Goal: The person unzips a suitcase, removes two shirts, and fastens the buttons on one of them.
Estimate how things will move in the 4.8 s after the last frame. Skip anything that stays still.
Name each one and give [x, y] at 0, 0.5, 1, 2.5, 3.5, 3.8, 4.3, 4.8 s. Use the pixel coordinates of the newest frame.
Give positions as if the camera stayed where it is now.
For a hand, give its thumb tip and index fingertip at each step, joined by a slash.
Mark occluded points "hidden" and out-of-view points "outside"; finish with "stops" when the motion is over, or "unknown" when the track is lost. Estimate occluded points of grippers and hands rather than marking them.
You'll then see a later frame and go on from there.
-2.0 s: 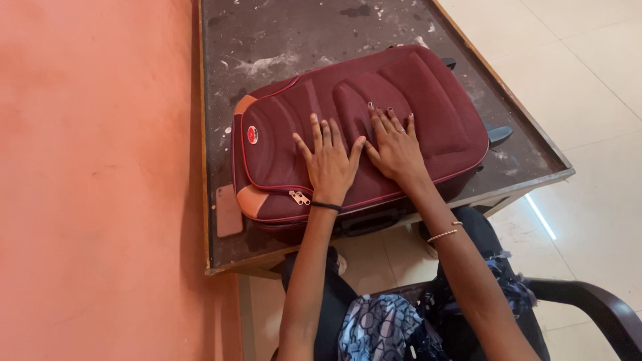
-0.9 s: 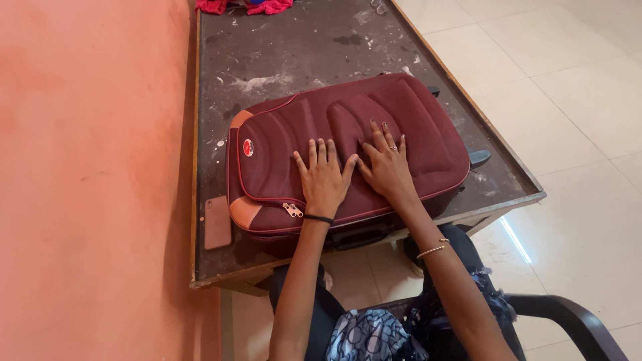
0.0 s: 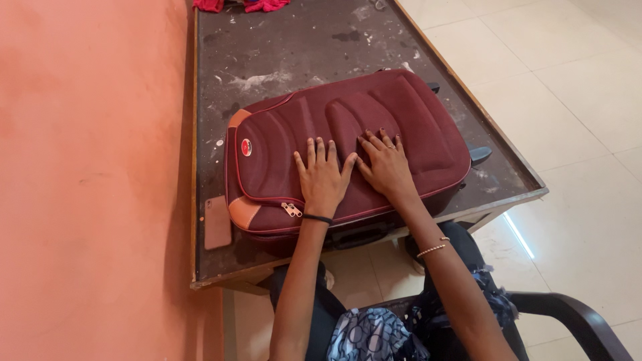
maroon wheeled suitcase: [346, 158] [346, 158] [342, 145] [361, 128] [372, 129] [362, 131] [375, 126] [368, 132]
left hand: [354, 156]/[329, 141] [364, 137]/[345, 118] [375, 68]/[364, 73] [376, 64]/[364, 63] [408, 65]/[401, 65] [383, 76]/[374, 67] [400, 63]/[396, 61] [423, 197]/[423, 139]
right hand: [358, 158]/[362, 137] [377, 214]/[378, 186] [372, 227]/[378, 208] [393, 210]/[413, 185] [413, 206]/[451, 178] [407, 206]/[455, 172] [410, 205]/[461, 173] [414, 206]/[457, 176]

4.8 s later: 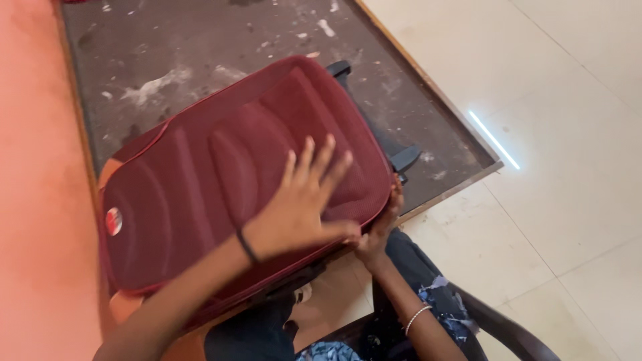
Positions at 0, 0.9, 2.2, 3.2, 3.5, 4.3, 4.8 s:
maroon wheeled suitcase: [249, 186] [249, 193] [275, 179] [276, 201] [278, 205] [270, 190] [287, 128]
left hand: [353, 233]/[344, 156] [337, 55]/[321, 45] [305, 226]/[291, 166] [158, 167]/[90, 137] [198, 302]/[149, 271] [203, 273]/[193, 266] [195, 164]/[171, 157]
right hand: [348, 236]/[395, 189] [348, 231]/[383, 192] [370, 214]/[403, 181] [383, 232]/[411, 202] [382, 233]/[410, 200] [376, 234]/[396, 218] [333, 207]/[358, 207]

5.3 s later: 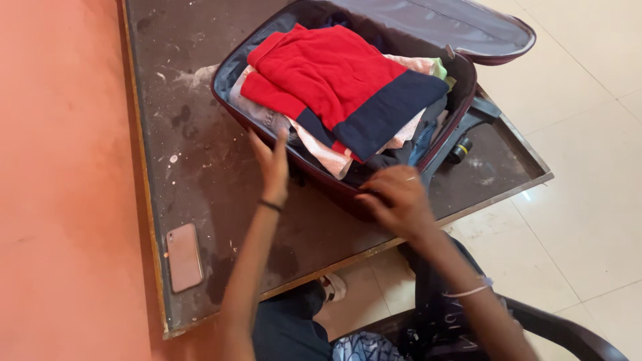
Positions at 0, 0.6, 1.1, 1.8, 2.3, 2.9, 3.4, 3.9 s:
maroon wheeled suitcase: [346, 105] [352, 104] [378, 96] [426, 85] [429, 87] [435, 90] [450, 71] [427, 83]
left hand: [284, 131]/[250, 124] [339, 170]/[298, 145] [324, 134]/[294, 114] [367, 126]/[337, 95] [366, 141]/[341, 108] [377, 153]/[356, 134] [329, 236]/[320, 220] [327, 235]/[324, 223]
right hand: [357, 198]/[366, 188] [438, 171]/[454, 126] [421, 168]/[447, 145] [493, 118]/[508, 133] [496, 131]/[504, 134] [516, 118]/[516, 134] [531, 109]/[532, 121] [508, 110]/[511, 118]

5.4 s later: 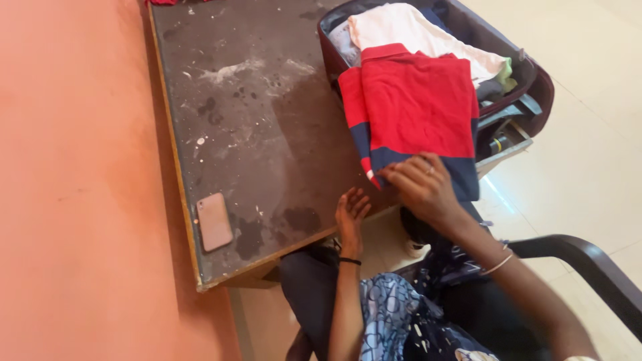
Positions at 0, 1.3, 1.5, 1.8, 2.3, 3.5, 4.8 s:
red and navy polo shirt: [413, 120] [412, 172] [397, 192] [395, 216] [403, 194] [408, 226] [422, 203]
left hand: [343, 197]/[354, 190] [389, 198]/[381, 180] [394, 219]/[380, 199] [425, 238]/[420, 225] [325, 224]/[331, 219] [376, 232]/[373, 213] [317, 207]/[285, 200]
right hand: [398, 182]/[386, 174] [420, 220]/[432, 180] [439, 221]/[433, 177] [422, 240]/[420, 180] [466, 175]/[436, 166] [462, 186]/[433, 174] [528, 150]/[497, 134]

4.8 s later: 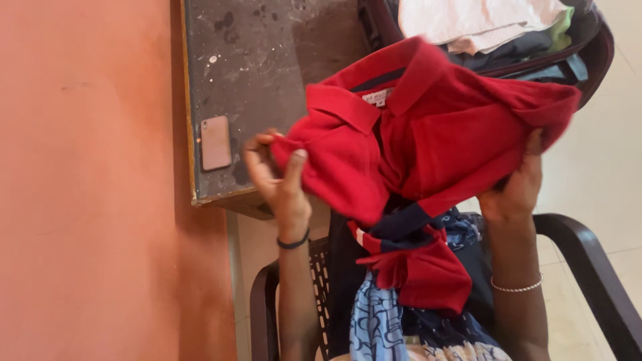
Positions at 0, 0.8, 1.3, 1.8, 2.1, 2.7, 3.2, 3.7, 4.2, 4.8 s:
red and navy polo shirt: [411, 165] [377, 199] [373, 201] [379, 184] [371, 180] [360, 287] [344, 118] [332, 138] [328, 141] [336, 150]
left hand: [304, 150]/[272, 136] [287, 155]/[277, 147] [311, 185]/[285, 174] [251, 162]/[233, 153] [185, 215]/[155, 216] [155, 260]/[109, 258] [196, 71]/[166, 72] [341, 195]/[331, 185] [352, 212]/[341, 213] [252, 204]/[252, 189]
right hand: [539, 131]/[512, 108] [452, 149]/[463, 135] [401, 182]/[424, 169] [523, 132]/[522, 125] [622, 154]/[613, 137] [579, 146]/[592, 124] [440, 47]/outside [395, 187]/[389, 175] [402, 202]/[395, 191] [471, 157]/[449, 157]

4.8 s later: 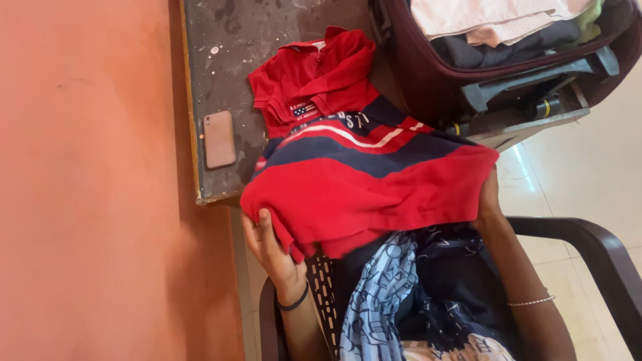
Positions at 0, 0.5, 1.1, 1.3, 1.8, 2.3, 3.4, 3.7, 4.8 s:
red and navy polo shirt: [346, 150] [362, 190] [364, 195] [358, 198] [361, 205] [344, 200] [341, 193] [347, 192] [349, 202]
left hand: [258, 215]/[258, 196] [262, 263]/[245, 259] [348, 223]/[327, 199] [355, 223]/[329, 188] [339, 201]/[324, 188] [265, 148]/[252, 151] [341, 150]/[340, 148] [335, 141]/[330, 135] [344, 154]/[341, 152]
right hand: [492, 155]/[466, 154] [577, 215]/[596, 203] [412, 206]/[412, 179] [394, 204]/[398, 175] [450, 184]/[446, 169] [379, 166]/[378, 152] [349, 139]/[350, 131] [342, 140]/[353, 137] [353, 152]/[360, 157]

